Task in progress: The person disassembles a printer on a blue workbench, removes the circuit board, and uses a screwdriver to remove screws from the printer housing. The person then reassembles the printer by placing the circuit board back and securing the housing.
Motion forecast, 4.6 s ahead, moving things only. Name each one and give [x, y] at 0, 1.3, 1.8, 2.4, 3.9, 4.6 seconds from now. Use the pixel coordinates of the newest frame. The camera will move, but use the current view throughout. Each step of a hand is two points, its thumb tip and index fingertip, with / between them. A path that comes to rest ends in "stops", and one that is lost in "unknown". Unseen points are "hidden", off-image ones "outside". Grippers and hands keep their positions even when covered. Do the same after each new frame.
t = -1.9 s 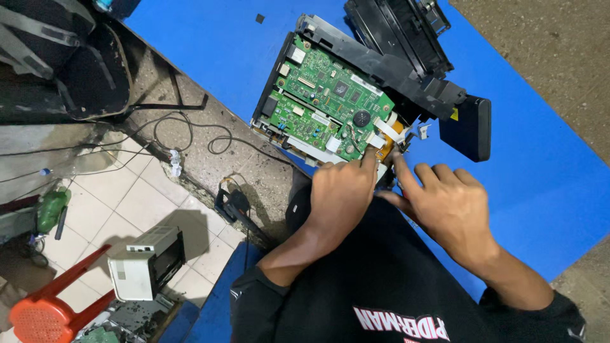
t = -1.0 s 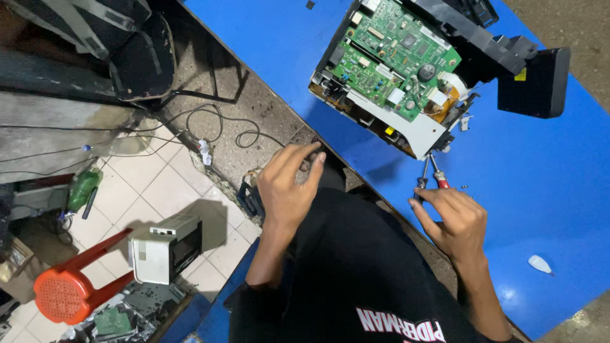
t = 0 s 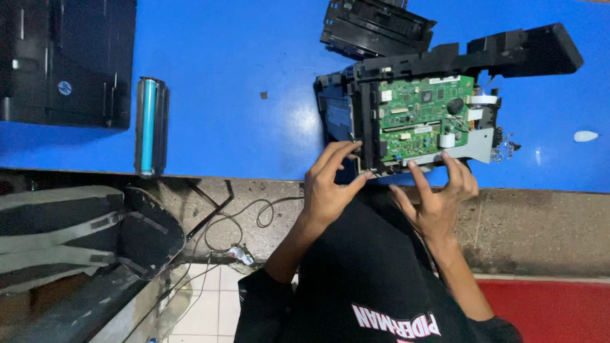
partly disassembled printer: [415, 116] [412, 119] [432, 131] [454, 112] [358, 105] [342, 88]
long black-handled screwdriver: [447, 116] [447, 116] [447, 116] [447, 116] [447, 116] [478, 148]
left hand: [368, 175]/[358, 142] [365, 122]/[365, 116] [348, 132]/[359, 143] [388, 120]/[415, 130] [341, 151]/[336, 141] [449, 162]/[437, 160]
right hand: [393, 188]/[413, 164] [498, 157]/[518, 140] [501, 184]/[498, 162] [505, 154]/[493, 135] [424, 119]/[418, 109] [493, 170]/[500, 160]

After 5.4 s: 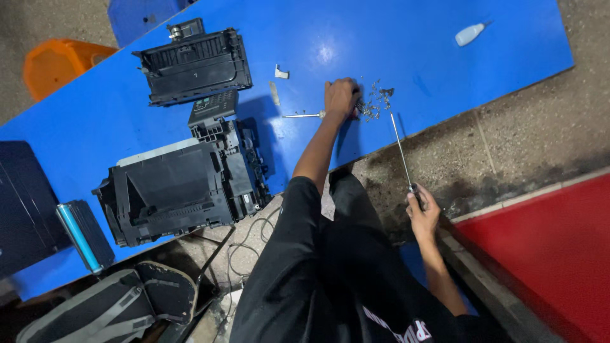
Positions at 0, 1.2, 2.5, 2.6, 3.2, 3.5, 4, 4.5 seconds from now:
long black-handled screwdriver: [406, 171] [384, 205] [309, 277] [305, 268] [300, 247] [300, 246] [299, 243] [298, 238]
left hand: [359, 95]/[356, 92] [349, 149]/[353, 139] [283, 223]/[288, 220] [283, 213]/[291, 212] [277, 194]/[282, 189] [276, 194]/[282, 189] [278, 196]/[284, 190] [289, 200]/[289, 198]
right hand: [410, 196]/[415, 185] [386, 233]/[392, 218] [310, 313]/[314, 298] [304, 304]/[308, 290] [302, 278]/[305, 265] [301, 277]/[305, 263] [303, 272]/[305, 257] [300, 268]/[303, 259]

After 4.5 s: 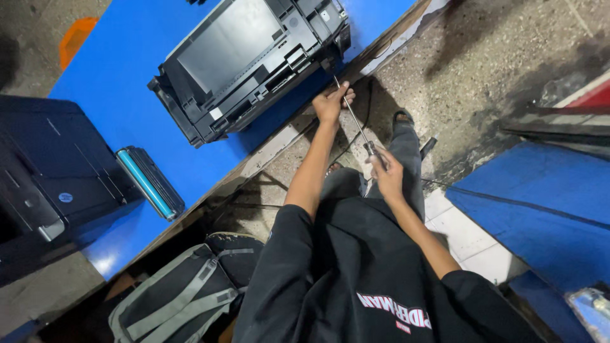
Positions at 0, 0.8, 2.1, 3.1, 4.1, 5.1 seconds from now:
long black-handled screwdriver: [363, 134] [360, 129] [369, 113] [376, 104] [368, 99] [360, 89]
left hand: [346, 83]/[345, 86] [335, 89]/[338, 87] [339, 81]/[343, 79] [341, 79]/[346, 77] [344, 78]/[347, 72] [334, 78]/[338, 77]
right hand: [375, 156]/[375, 147] [381, 147]/[383, 139] [387, 131]/[391, 117] [396, 119]/[394, 104] [386, 114]/[381, 101] [381, 103]/[374, 90]

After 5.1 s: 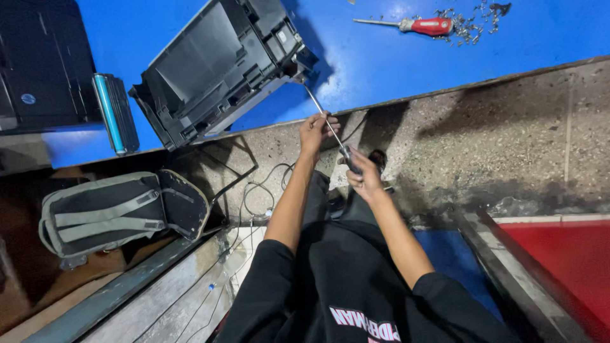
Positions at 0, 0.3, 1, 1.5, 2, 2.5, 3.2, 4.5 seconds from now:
partly disassembled printer: [227, 69] [227, 69] [219, 81] [220, 79] [218, 80] [212, 77] stops
long black-handled screwdriver: [337, 139] [340, 141] [336, 137] [333, 137] [328, 138] [400, 161] [433, 197] [515, 167]
red-handled screwdriver: [414, 26] [414, 26] [414, 26] [414, 26] [414, 26] [414, 26] [387, 43] [438, 45]
left hand: [323, 116]/[328, 116] [325, 117]/[330, 116] [267, 66]/[236, 58] [265, 63]/[234, 49] [265, 67]/[235, 51] [249, 86]/[230, 76] [403, 75]/[397, 49] [486, 44]/[479, 44]
right hand: [348, 161]/[350, 145] [347, 165]/[348, 148] [346, 161]/[347, 141] [346, 153]/[341, 141] [338, 157]/[335, 143] [406, 191]/[410, 179] [421, 208]/[429, 199] [511, 184]/[514, 174]

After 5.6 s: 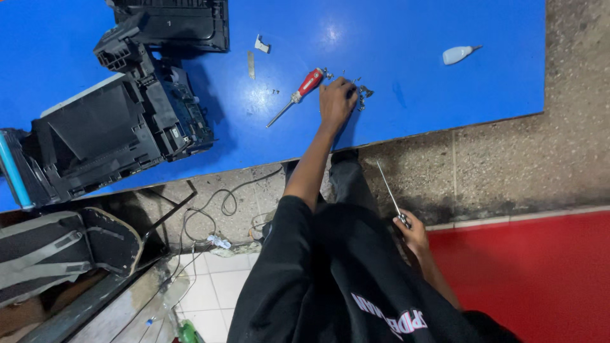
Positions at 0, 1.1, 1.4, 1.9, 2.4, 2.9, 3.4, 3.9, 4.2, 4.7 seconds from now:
long black-handled screwdriver: [396, 202] [307, 228] [301, 229] [286, 216] [248, 197] [245, 202] [251, 198] [253, 201] [260, 194] [258, 192]
left hand: [356, 91]/[354, 88] [265, 199]/[269, 194] [258, 196]/[263, 194] [241, 179]/[246, 175] [217, 162]/[224, 156] [220, 159]/[226, 154] [219, 158]/[226, 154] [227, 164]/[234, 157] [233, 158]/[234, 156] [231, 156]/[232, 153]
right hand: [392, 215]/[394, 207] [319, 249]/[319, 232] [313, 248]/[314, 232] [297, 232]/[298, 217] [260, 220]/[260, 202] [254, 220]/[254, 203] [257, 219]/[259, 202] [266, 207]/[256, 206] [279, 210]/[276, 200] [274, 218]/[276, 204]

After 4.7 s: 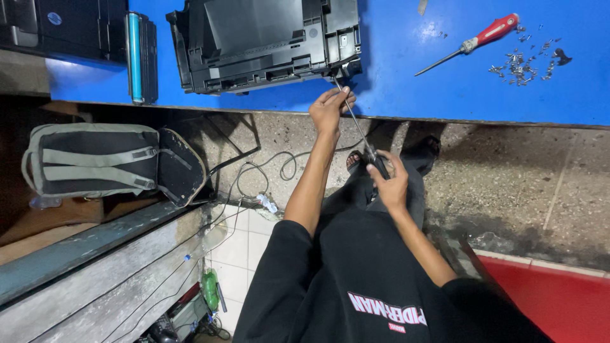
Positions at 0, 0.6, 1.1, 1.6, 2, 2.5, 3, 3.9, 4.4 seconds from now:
left hand: [345, 88]/[343, 88] [344, 87]/[340, 86] [347, 87]/[345, 86] [349, 86]/[346, 87] [346, 86]/[345, 85] [347, 85]/[347, 87] [322, 80]/[316, 77] [328, 52]/[299, 18] [329, 54]/[301, 20]
right hand: [371, 167]/[379, 152] [371, 163]/[370, 151] [373, 162]/[379, 152] [372, 162]/[377, 155] [367, 161]/[374, 144] [369, 158]/[375, 146] [361, 157]/[370, 141] [358, 159]/[362, 140] [372, 153]/[361, 135]

